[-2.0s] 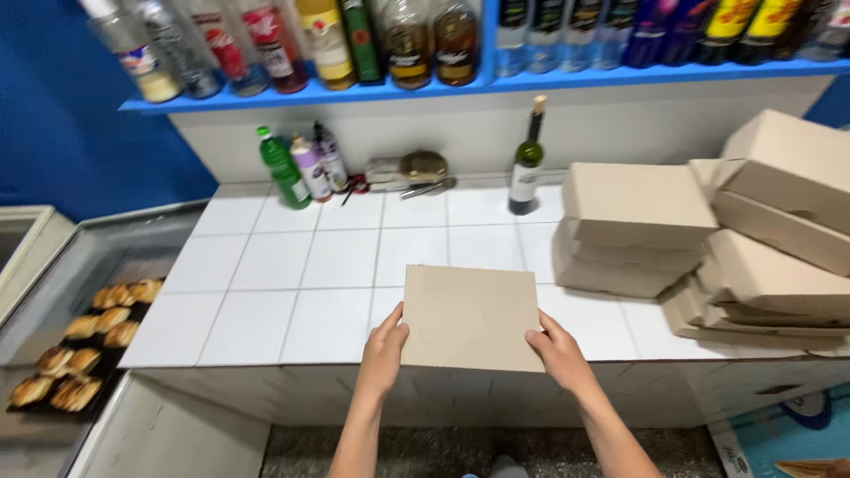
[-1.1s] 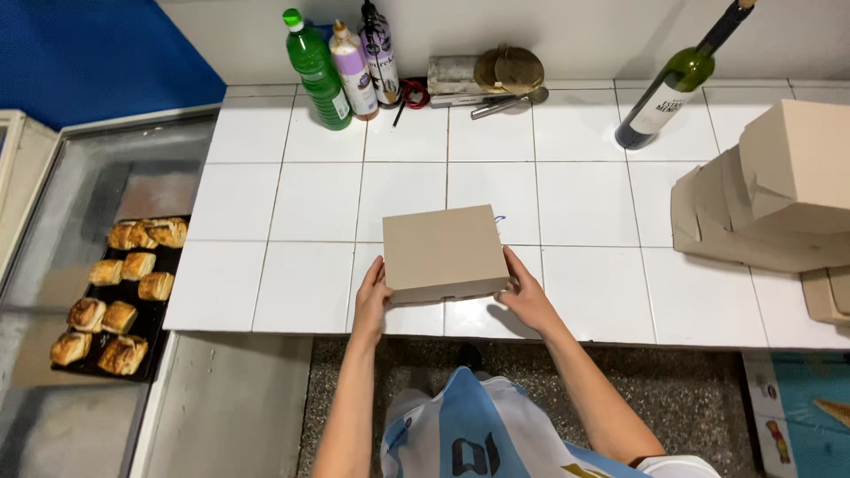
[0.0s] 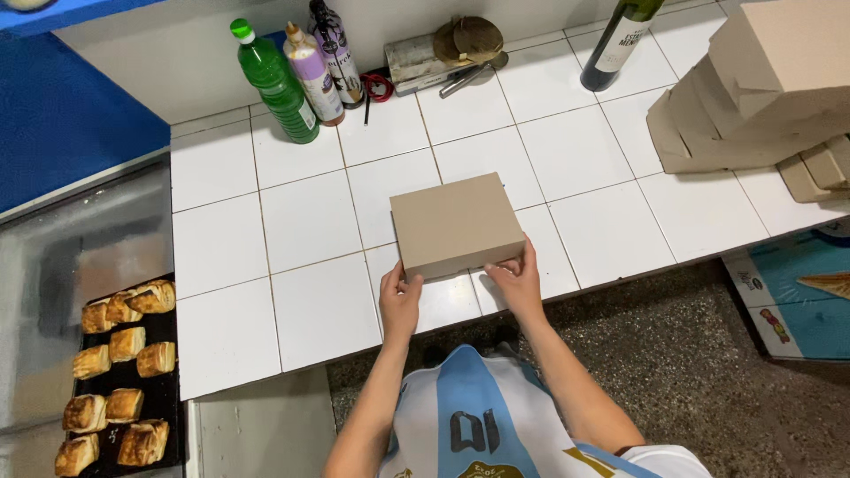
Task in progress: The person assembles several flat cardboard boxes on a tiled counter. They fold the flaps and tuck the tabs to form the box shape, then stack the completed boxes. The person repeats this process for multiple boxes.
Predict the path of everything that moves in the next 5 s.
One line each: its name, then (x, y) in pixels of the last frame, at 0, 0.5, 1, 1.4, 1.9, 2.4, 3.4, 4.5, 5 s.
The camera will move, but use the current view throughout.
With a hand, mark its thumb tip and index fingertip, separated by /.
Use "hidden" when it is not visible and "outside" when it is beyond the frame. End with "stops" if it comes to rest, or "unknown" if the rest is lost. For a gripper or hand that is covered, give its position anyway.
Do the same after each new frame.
brown cardboard box: (456, 226) (457, 234) (461, 243) (461, 245) (456, 226) (453, 227) (437, 201) (444, 211) (446, 209)
left hand: (419, 277)/(400, 262) (421, 276)/(406, 274) (421, 281)/(393, 271) (395, 273)/(402, 270) (407, 293)/(388, 251) (419, 275)/(372, 249) (415, 295)/(389, 259) (415, 295)/(397, 284) (420, 297)/(403, 289)
right hand: (485, 267)/(526, 233) (505, 250)/(516, 237) (510, 263)/(524, 236) (525, 249)/(527, 236) (531, 262)/(535, 215) (508, 253)/(514, 211) (488, 148)/(481, 106) (489, 141)/(491, 139) (418, 277)/(421, 277)

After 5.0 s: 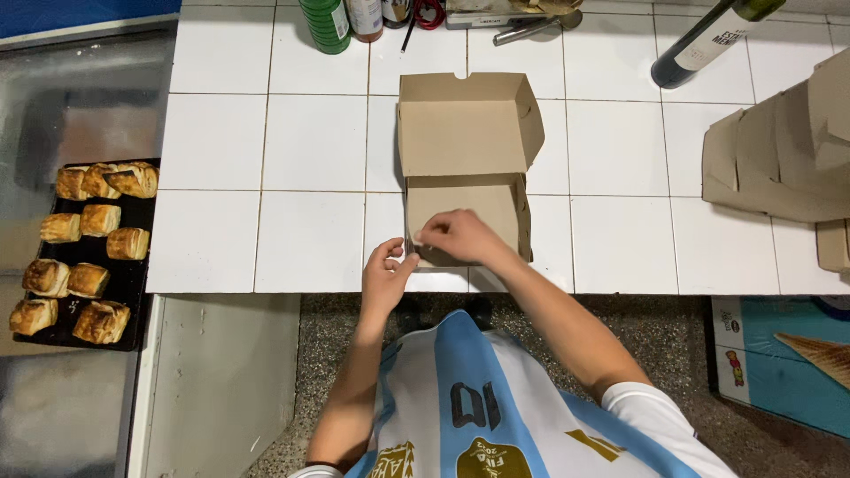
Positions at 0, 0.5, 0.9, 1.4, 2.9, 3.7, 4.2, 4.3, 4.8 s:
left hand: (414, 257)/(399, 243) (409, 265)/(411, 252) (402, 272)/(409, 244) (405, 271)/(378, 249) (531, 239)/(532, 228) (540, 235)/(538, 199) (537, 233)/(528, 193) (535, 233)/(528, 193) (554, 230)/(534, 205)
right hand: (419, 237)/(422, 237) (426, 239)/(423, 246) (427, 236)/(432, 247) (415, 234)/(415, 232) (543, 251)/(540, 239) (540, 244)/(543, 243) (545, 260)/(546, 254) (548, 268)/(550, 251) (537, 287)/(546, 286)

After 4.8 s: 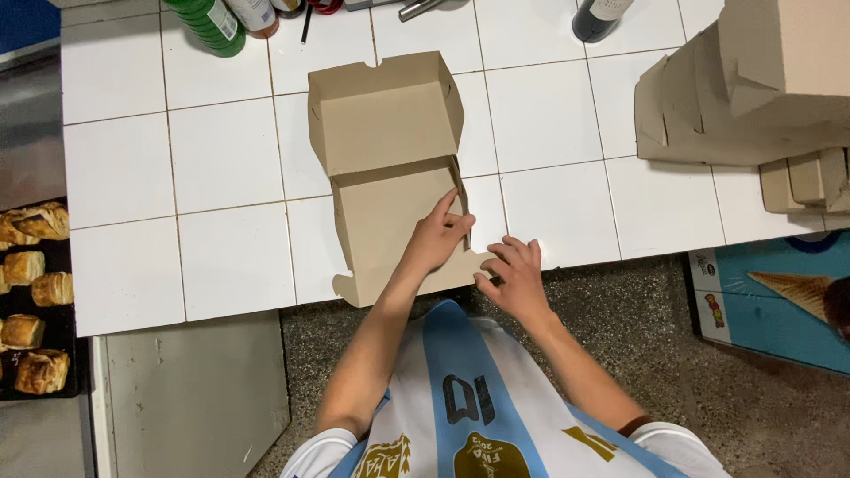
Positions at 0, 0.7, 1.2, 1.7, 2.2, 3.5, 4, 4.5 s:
brown cardboard box: (393, 170) (391, 170) (393, 169) (395, 167) (395, 167) (410, 158) (418, 159) (417, 160)
left hand: (473, 215)/(456, 190) (444, 213)/(440, 188) (442, 205)/(449, 203) (437, 193)/(445, 206) (449, 204)/(447, 184) (447, 197)/(439, 173) (453, 211)/(444, 179) (458, 206)/(441, 179)
right hand: (474, 272)/(484, 270) (472, 208)/(455, 186) (460, 183)/(457, 181) (461, 187)/(459, 183) (464, 180)/(461, 178) (472, 190)/(463, 188) (473, 181)/(474, 176) (502, 193)/(488, 177)

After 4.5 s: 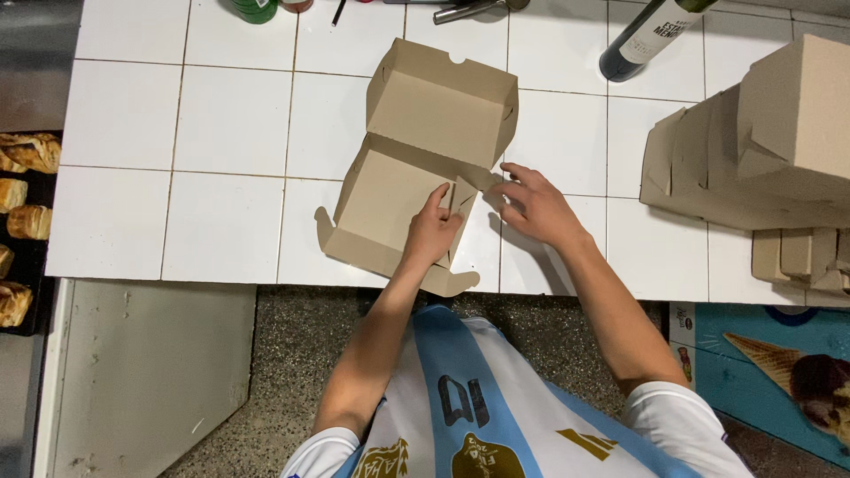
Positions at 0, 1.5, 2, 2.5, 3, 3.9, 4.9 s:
brown cardboard box: (426, 161) (426, 164) (426, 163) (424, 158) (422, 171) (398, 166) (390, 157)
left hand: (458, 214)/(446, 184) (336, 176)/(347, 162) (335, 174)/(350, 163) (356, 158)/(359, 166) (330, 184)/(325, 142) (384, 223)/(368, 199) (395, 257)/(391, 270)
right hand: (504, 209)/(493, 191) (366, 210)/(349, 174) (368, 212)/(354, 171) (364, 208)/(362, 183) (404, 223)/(433, 192) (404, 243)/(411, 220) (442, 213)/(449, 195)

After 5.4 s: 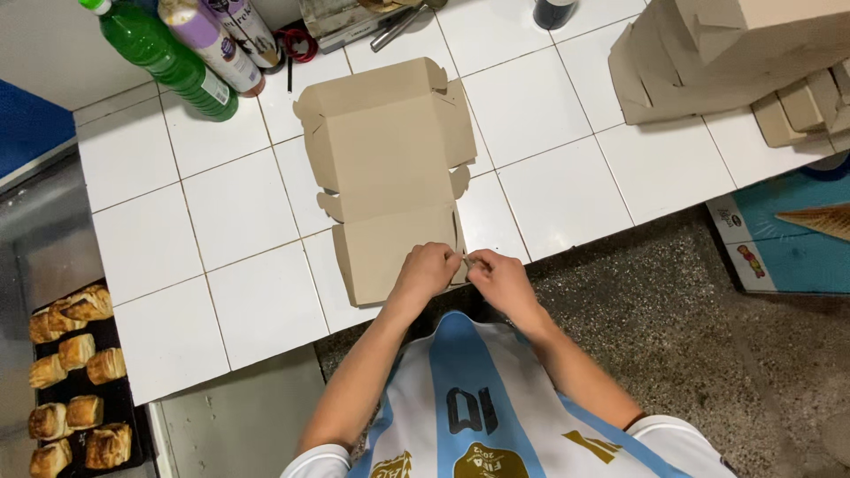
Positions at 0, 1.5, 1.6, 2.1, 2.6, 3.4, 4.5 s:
left hand: (457, 252)/(450, 273) (474, 229)/(469, 219) (473, 233)/(468, 222) (349, 278)/(343, 270) (355, 292)/(349, 271) (355, 297)/(352, 285) (367, 321)/(327, 297)
right hand: (472, 272)/(469, 260) (486, 264)/(491, 248) (486, 261)/(491, 243) (430, 273)/(422, 270) (359, 291)/(357, 296) (376, 276)/(374, 279) (378, 268)/(380, 240)

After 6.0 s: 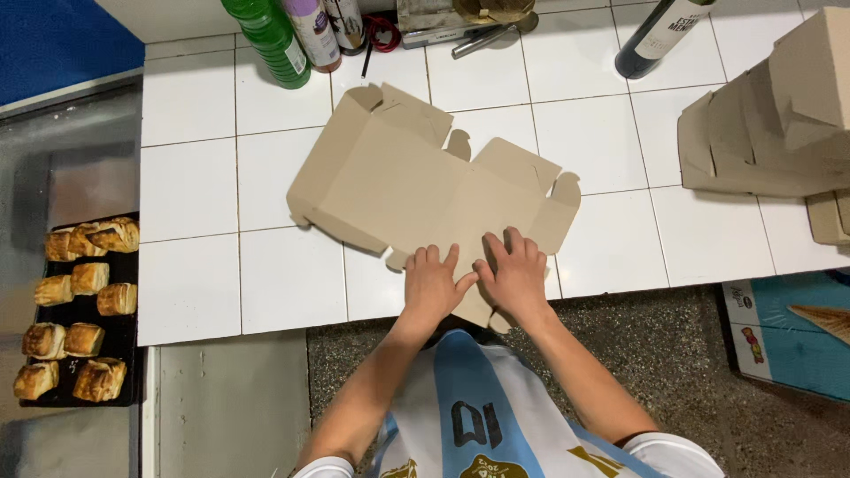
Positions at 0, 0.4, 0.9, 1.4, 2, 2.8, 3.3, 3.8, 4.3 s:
brown cardboard box: (436, 199) (452, 235) (398, 220) (246, 256) (178, 214) (162, 200) (196, 194) hidden hidden
left hand: (478, 277)/(456, 249) (393, 265)/(396, 237) (373, 284)/(348, 255) (288, 310)/(249, 304) (218, 263)/(181, 258) (220, 254)/(191, 246) (437, 272)/(434, 262) (684, 336)/(673, 326) outside
right hand: (479, 263)/(487, 237) (520, 252)/(508, 221) (476, 243)/(490, 214) (298, 263)/(307, 227) (274, 215)/(266, 180) (286, 229)/(287, 190) (487, 301)/(490, 312) (693, 351)/(684, 360) outside

